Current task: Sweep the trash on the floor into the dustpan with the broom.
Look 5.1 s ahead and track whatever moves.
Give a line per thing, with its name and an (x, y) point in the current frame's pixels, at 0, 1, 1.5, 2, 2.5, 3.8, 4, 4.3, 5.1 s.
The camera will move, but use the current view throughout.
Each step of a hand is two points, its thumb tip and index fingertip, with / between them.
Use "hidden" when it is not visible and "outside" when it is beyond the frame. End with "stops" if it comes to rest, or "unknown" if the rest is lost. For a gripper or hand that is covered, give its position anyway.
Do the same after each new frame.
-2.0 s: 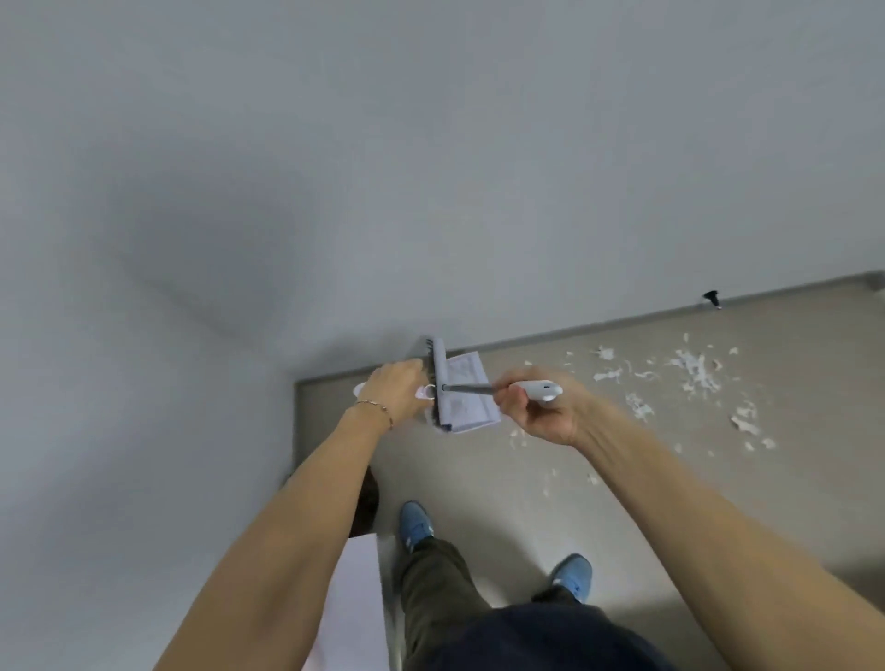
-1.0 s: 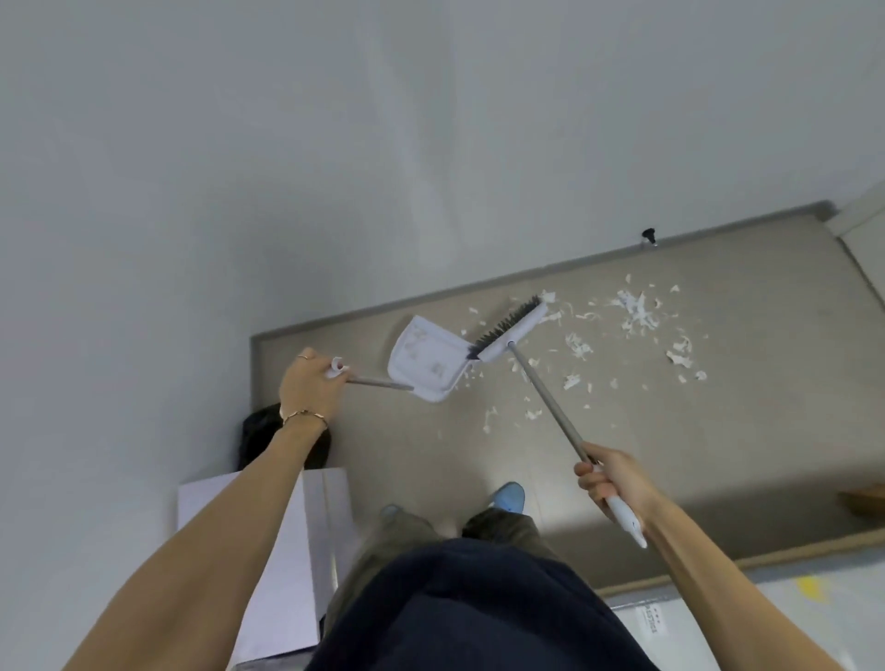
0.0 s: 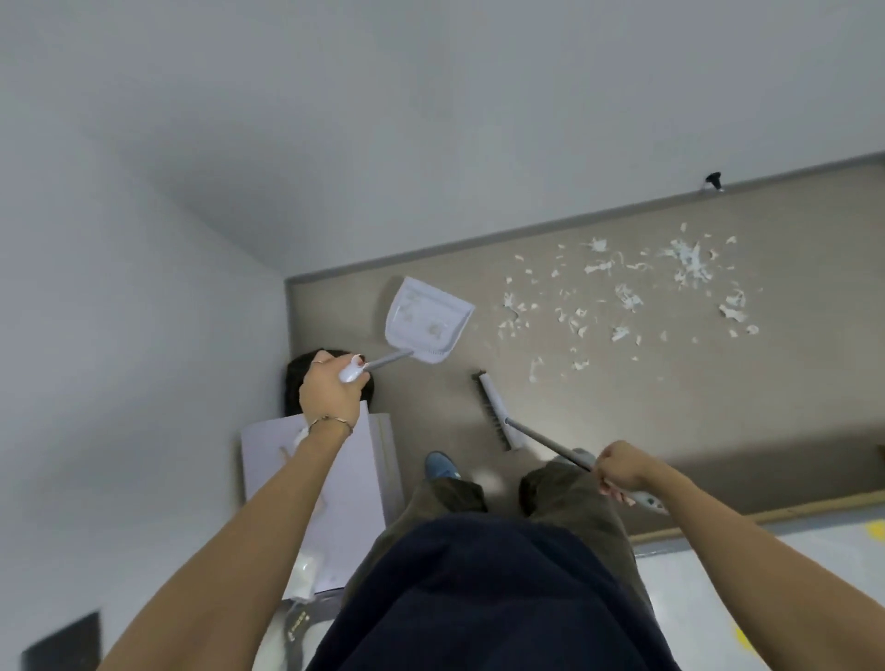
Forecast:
long-handled white broom: (506, 421) (676, 320) (701, 262) (861, 237) outside outside outside (850, 200) (784, 178)
long-handled lavender dustpan: (427, 321) (554, 313) (656, 264) (786, 210) (853, 198) (789, 192) (788, 196) (794, 203) (739, 213)
white paper scraps: (650, 281) (650, 281) (650, 281) (650, 281) (650, 281) (650, 281) (650, 281) (819, 214) (762, 219)
left hand: (363, 372)/(361, 377) (503, 382)/(488, 388) (610, 285)/(596, 290) (735, 194)/(725, 198) (786, 201)/(774, 198) (754, 237)/(743, 238) (753, 237)/(744, 236) (746, 241)/(740, 241) (698, 272)/(695, 272)
right hand: (605, 480)/(606, 492) (784, 387)/(785, 400) (799, 338)/(789, 349) outside outside outside outside (874, 261)/(865, 268) (800, 235)/(794, 241)

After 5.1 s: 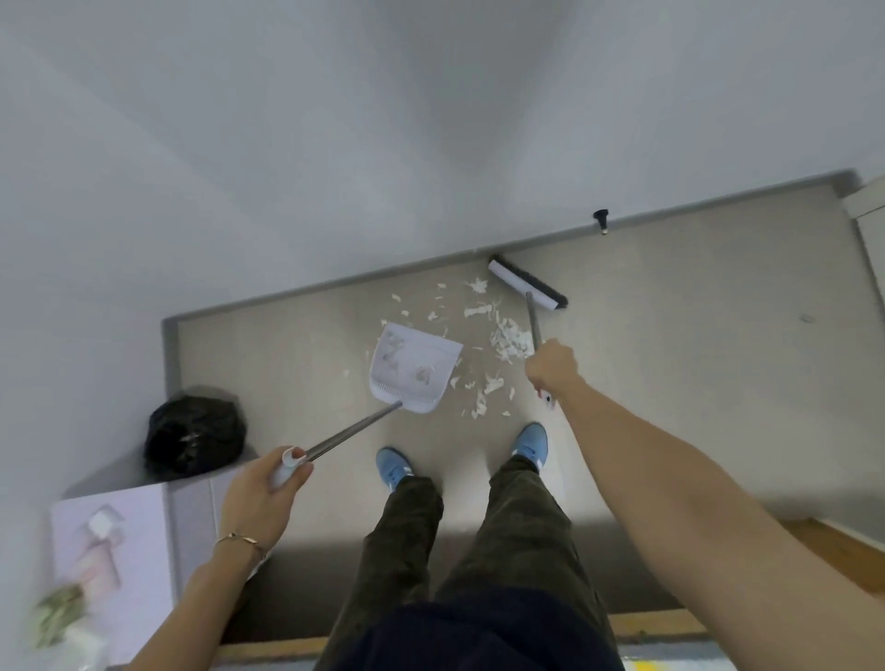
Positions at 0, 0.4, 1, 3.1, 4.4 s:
long-handled white broom: (530, 295) (512, 327) (527, 452) (390, 449) (273, 390)
long-handled lavender dustpan: (413, 368) (385, 389) (363, 417) (255, 410) (219, 374)
white paper scraps: (502, 343) (511, 349) (507, 346) (431, 373) (379, 360)
left hand: (307, 466)/(307, 464) (290, 454)/(288, 457) (257, 437)/(255, 434) (124, 453)/(128, 449) (161, 388)/(165, 392)
right hand: (537, 368)/(536, 372) (557, 457)/(555, 466) (495, 496)/(505, 489) (369, 506)/(369, 504) (256, 455)/(255, 458)

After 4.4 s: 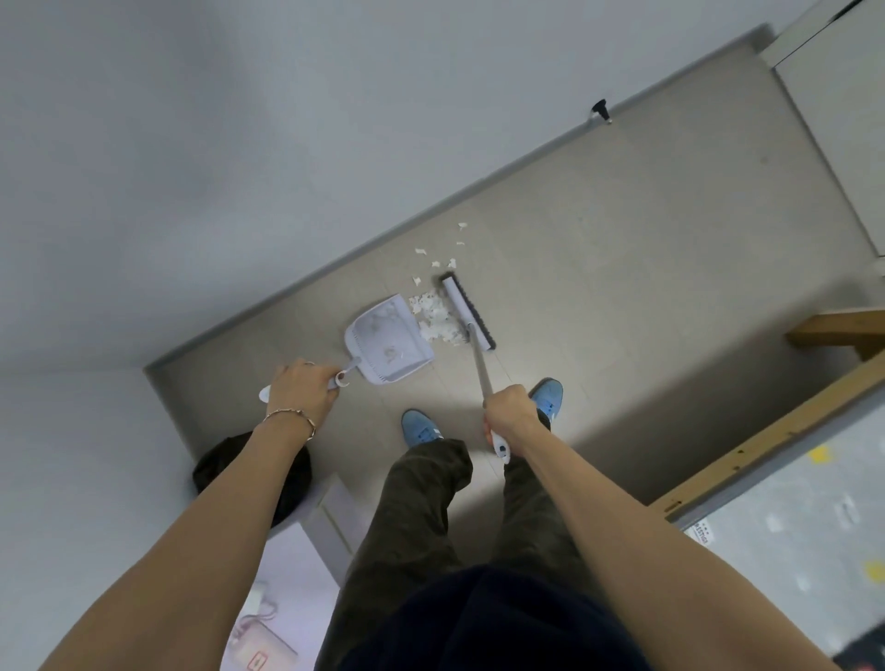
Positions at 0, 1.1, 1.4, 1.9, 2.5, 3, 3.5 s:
long-handled white broom: (473, 328) (485, 239) (463, 251) (416, 283) (418, 295) (431, 287) (427, 331)
long-handled lavender dustpan: (389, 340) (359, 330) (365, 323) (367, 322) (359, 331) (358, 341) (353, 357)
white paper scraps: (436, 317) (360, 338) (366, 330) (365, 329) (359, 338) (358, 352) (354, 365)
left hand: (331, 380)/(331, 385) (310, 395)/(310, 404) (314, 378)/(315, 385) (311, 375)/(315, 381) (305, 384)/(310, 392) (303, 407)/(307, 410) (296, 417)/(295, 425)
right hand: (489, 400)/(488, 405) (516, 307)/(514, 314) (490, 325)/(489, 332) (498, 379)/(493, 377) (464, 377)/(467, 376) (506, 386)/(496, 396) (459, 411)/(464, 409)

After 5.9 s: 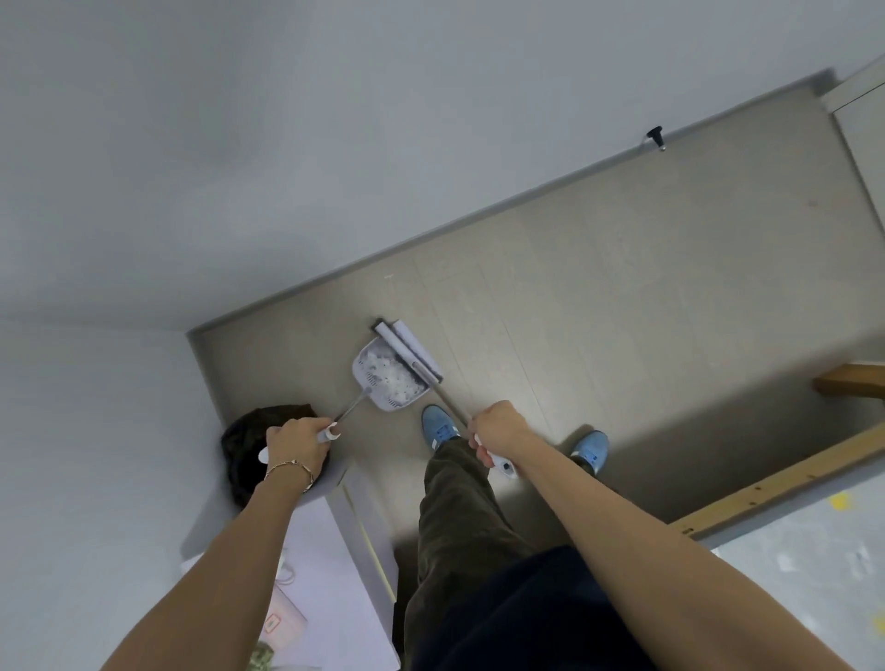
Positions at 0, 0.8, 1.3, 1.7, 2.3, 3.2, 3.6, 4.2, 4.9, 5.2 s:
long-handled white broom: (419, 368) (656, 272) (730, 314) (797, 347) outside (729, 257) (605, 252) (474, 335) (394, 302) (409, 327)
long-handled lavender dustpan: (391, 371) (542, 333) (546, 385) (573, 412) (635, 418) (632, 388) (578, 383) (466, 445) (469, 394) (469, 386)
white paper scraps: (390, 375) (544, 338) (550, 395) (575, 423) (635, 428) (637, 393) (585, 387) (474, 447) (477, 395) (477, 385)
left hand: (325, 433)/(327, 443) (486, 451)/(467, 442) (468, 570)/(448, 557) (519, 548)/(502, 537) (552, 518)/(530, 503) (645, 543)/(645, 541) (628, 531)/(629, 528) (548, 516)/(544, 512) (549, 442)/(551, 438) (538, 424)/(542, 418)
right hand: (477, 429)/(472, 438) (746, 334)/(744, 345) (818, 355)/(816, 359) (873, 400)/(872, 405) outside (791, 269)/(792, 273) (645, 278)/(650, 280) (523, 362)/(523, 364) (495, 265)/(504, 274) (479, 287)/(484, 287)

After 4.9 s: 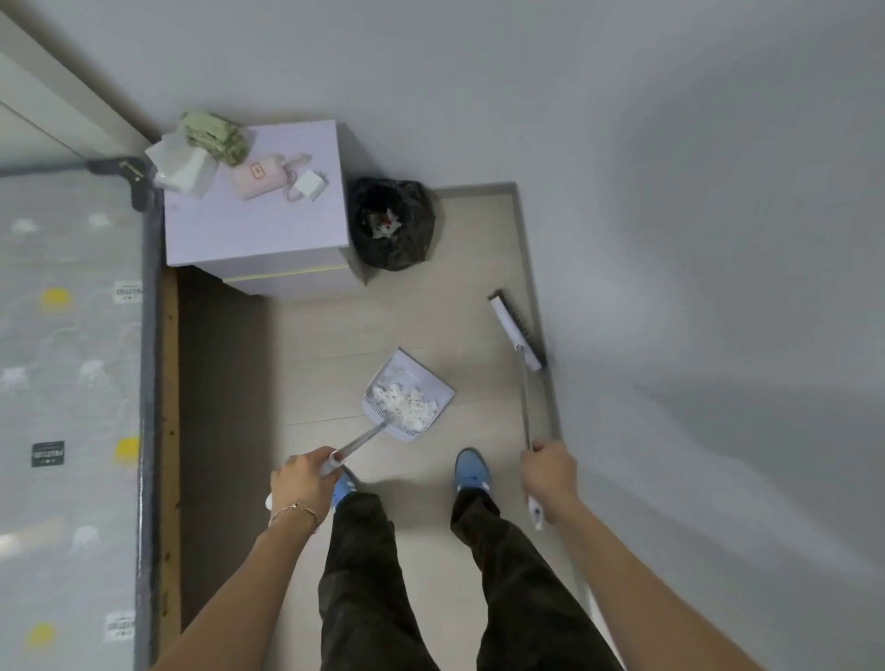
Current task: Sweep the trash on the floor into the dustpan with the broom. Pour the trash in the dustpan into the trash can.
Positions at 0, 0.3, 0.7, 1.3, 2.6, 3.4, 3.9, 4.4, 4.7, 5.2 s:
long-handled white broom: (520, 347) (489, 357) (451, 399) (439, 396) (502, 338) (475, 153) (433, 107) (427, 105) (430, 107) (435, 114)
long-handled lavender dustpan: (408, 396) (416, 399) (409, 404) (397, 419) (396, 382) (373, 142) (364, 106) (375, 105) stops
white paper scraps: (405, 404) (414, 407) (410, 408) (397, 424) (400, 380) (386, 171) (373, 132) (373, 138) (363, 142) (355, 161)
left hand: (336, 463)/(338, 466) (357, 458)/(360, 464) (362, 463)/(369, 469) (360, 488)/(368, 491) (306, 483)/(306, 479) (285, 268)/(280, 261) (265, 248)/(268, 236) (258, 305)/(271, 295) (259, 303)/(272, 293) (259, 293)/(269, 284)
right hand: (533, 458)/(522, 464) (511, 436)/(510, 442) (537, 490)/(528, 493) (485, 467)/(487, 472) (571, 420)/(565, 425) (556, 256)/(548, 260) (514, 205)/(503, 210) (515, 195)/(507, 209) (523, 198)/(511, 213) (514, 201)/(505, 201)

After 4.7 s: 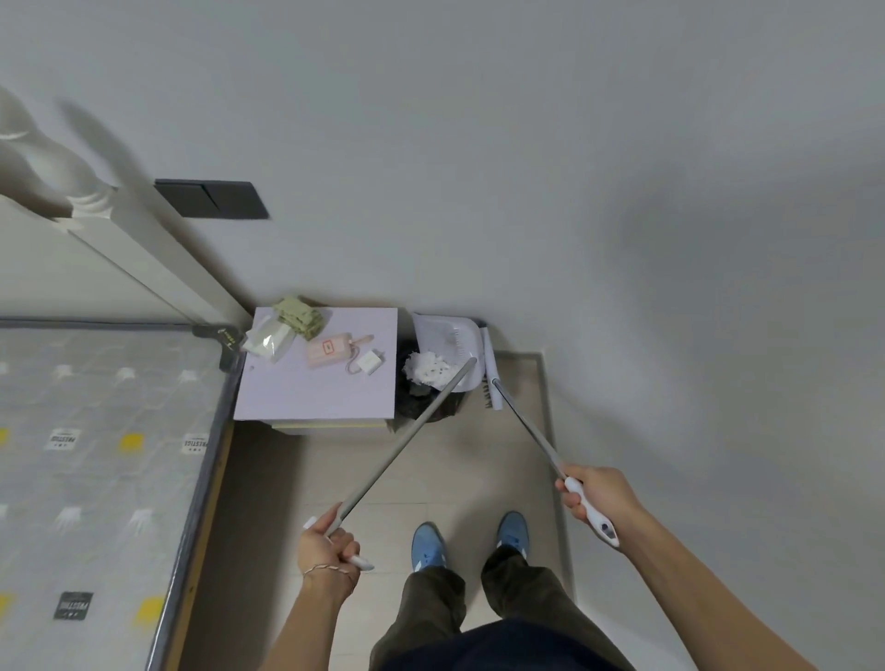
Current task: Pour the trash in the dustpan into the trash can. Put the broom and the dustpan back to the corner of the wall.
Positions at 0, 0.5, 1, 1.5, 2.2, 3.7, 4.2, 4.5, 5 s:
long-handled white broom: (495, 382) (499, 390) (494, 403) (485, 407) (480, 415) (492, 415) (529, 421) (548, 430) (557, 434)
long-handled lavender dustpan: (449, 351) (454, 360) (450, 369) (436, 372) (432, 360) (432, 361) (457, 412) (460, 444) (522, 450)
white paper scraps: (430, 369) (422, 382) (414, 382) stops
left hand: (330, 521)/(341, 507) (333, 514)/(341, 501) (323, 521)/(335, 511) (312, 537)/(324, 523) (332, 536)/(331, 531) (327, 551)/(334, 533) (353, 522)/(357, 508) (368, 488)/(361, 493) (521, 458)/(519, 442)
right hand: (566, 470)/(556, 481) (558, 468)/(552, 473) (558, 473)/(554, 478) (555, 475)/(546, 480) (549, 478)/(541, 488) (558, 492)/(554, 502) (590, 484)/(581, 494) (609, 498)/(601, 501) (619, 505)/(610, 501)

